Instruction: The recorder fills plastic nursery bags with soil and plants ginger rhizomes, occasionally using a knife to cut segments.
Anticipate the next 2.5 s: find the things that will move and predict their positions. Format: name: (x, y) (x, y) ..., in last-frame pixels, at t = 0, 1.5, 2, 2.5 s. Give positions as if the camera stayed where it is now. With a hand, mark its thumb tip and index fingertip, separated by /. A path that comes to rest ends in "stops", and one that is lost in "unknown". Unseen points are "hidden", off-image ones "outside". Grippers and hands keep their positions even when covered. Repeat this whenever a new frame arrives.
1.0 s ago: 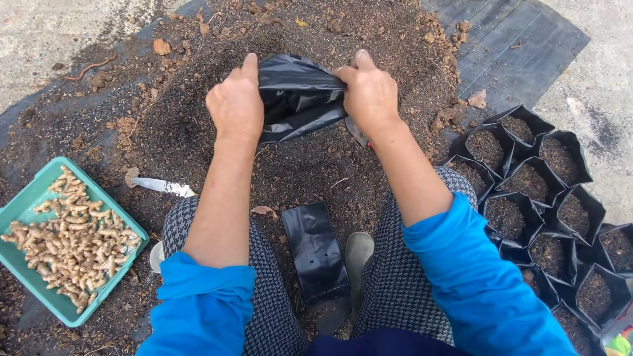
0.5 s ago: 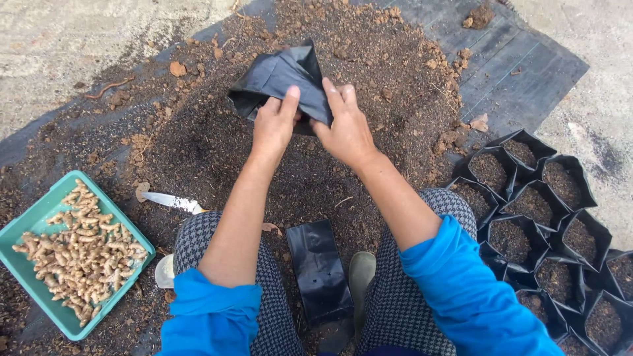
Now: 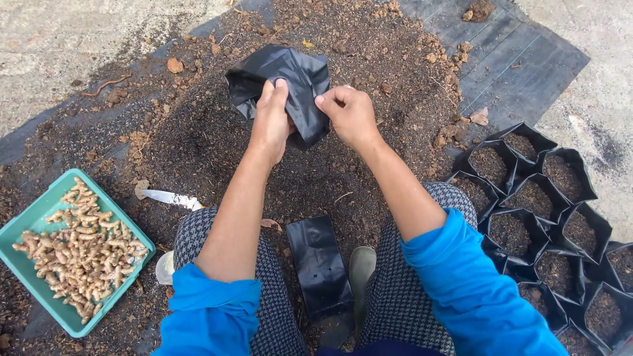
black plastic nursery bag: (287, 87) (298, 104) (321, 126) (299, 120)
left hand: (279, 80)/(291, 82) (273, 81)/(270, 96) (305, 93)/(317, 102) (308, 88)/(314, 97)
right hand: (315, 101)/(319, 103) (317, 101)/(310, 97) (331, 72)/(335, 67) (323, 89)/(319, 93)

